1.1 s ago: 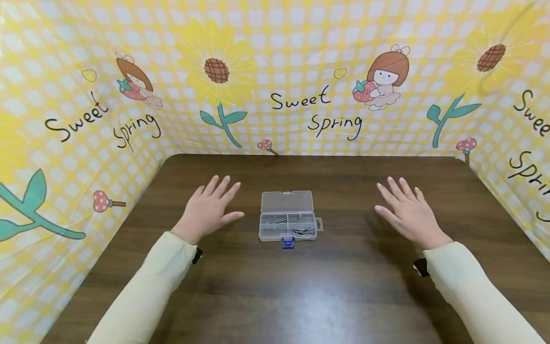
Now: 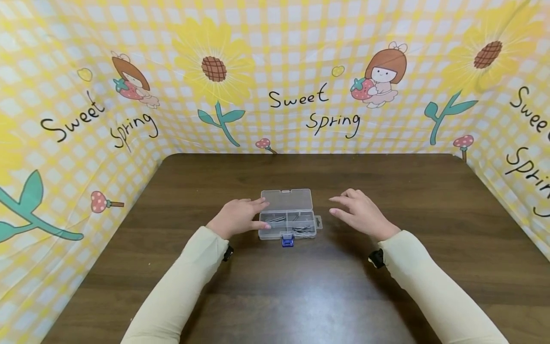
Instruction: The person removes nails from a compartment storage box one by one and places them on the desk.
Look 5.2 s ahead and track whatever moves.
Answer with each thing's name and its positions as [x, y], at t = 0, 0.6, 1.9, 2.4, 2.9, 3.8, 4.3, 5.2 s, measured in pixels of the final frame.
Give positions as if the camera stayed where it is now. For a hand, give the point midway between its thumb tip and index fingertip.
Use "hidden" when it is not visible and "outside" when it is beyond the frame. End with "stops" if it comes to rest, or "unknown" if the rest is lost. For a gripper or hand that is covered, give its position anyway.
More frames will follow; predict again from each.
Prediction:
silver metal nail: hidden hidden hidden hidden hidden [313, 213] [346, 202] [352, 209]
right hand: [320, 205] [303, 216] [293, 228] [295, 231] [295, 231] [309, 213] [348, 197] [351, 205]

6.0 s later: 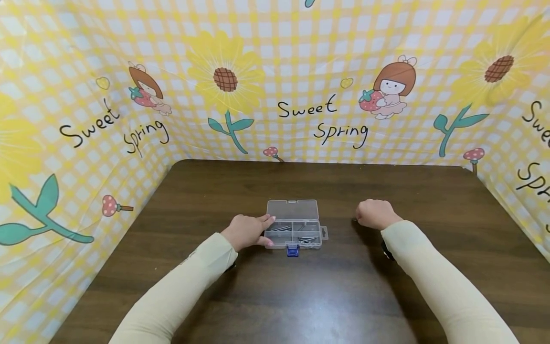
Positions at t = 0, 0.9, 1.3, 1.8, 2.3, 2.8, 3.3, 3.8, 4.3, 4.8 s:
silver metal nail: hidden hidden hidden hidden hidden hidden hidden [310, 227] [316, 227] [340, 222]
right hand: [355, 217] [338, 215] [315, 220] [299, 235] [305, 235] [302, 235] [297, 234] [306, 229] [311, 227] [333, 222]

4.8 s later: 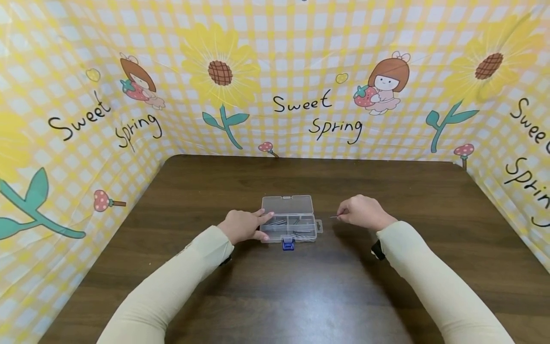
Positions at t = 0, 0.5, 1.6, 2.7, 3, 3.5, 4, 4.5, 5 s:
silver metal nail: [335, 217] [351, 212] [351, 220] [351, 218] [352, 219] stops
right hand: [328, 217] [341, 214] [344, 220] [343, 218] [332, 216] [302, 221] [294, 231] stops

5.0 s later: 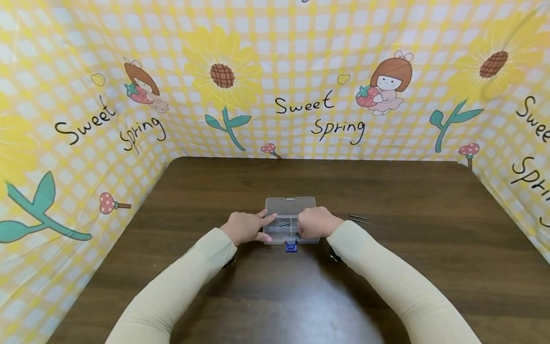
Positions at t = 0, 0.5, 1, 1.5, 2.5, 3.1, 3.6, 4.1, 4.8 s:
silver metal nail: hidden hidden hidden [337, 225] [359, 225] hidden hidden hidden [363, 229]
right hand: [297, 231] [296, 228] [308, 224] [334, 221] [357, 222] [354, 219] [354, 220] [353, 221] [340, 218]

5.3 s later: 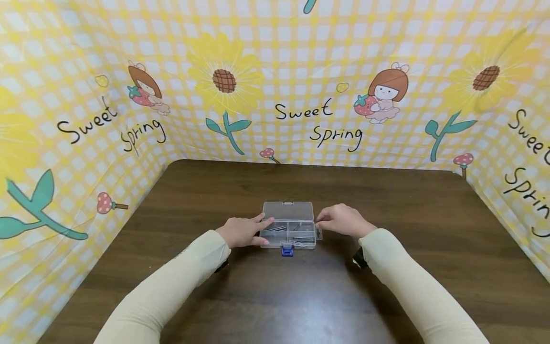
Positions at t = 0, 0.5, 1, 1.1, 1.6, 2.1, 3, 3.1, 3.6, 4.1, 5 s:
right hand: [307, 224] [289, 232] [289, 240] [289, 240] [291, 240] [292, 239] [291, 239] [291, 240] [295, 238] [291, 235] [331, 234]

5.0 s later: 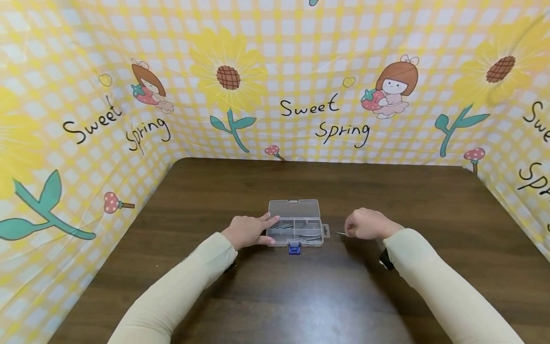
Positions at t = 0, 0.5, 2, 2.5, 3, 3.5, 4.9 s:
silver metal nail: [342, 233] [369, 235] [364, 236] [369, 237] stops
right hand: [339, 233] [364, 236] [359, 237] [347, 226] [323, 223] [299, 230] [298, 237]

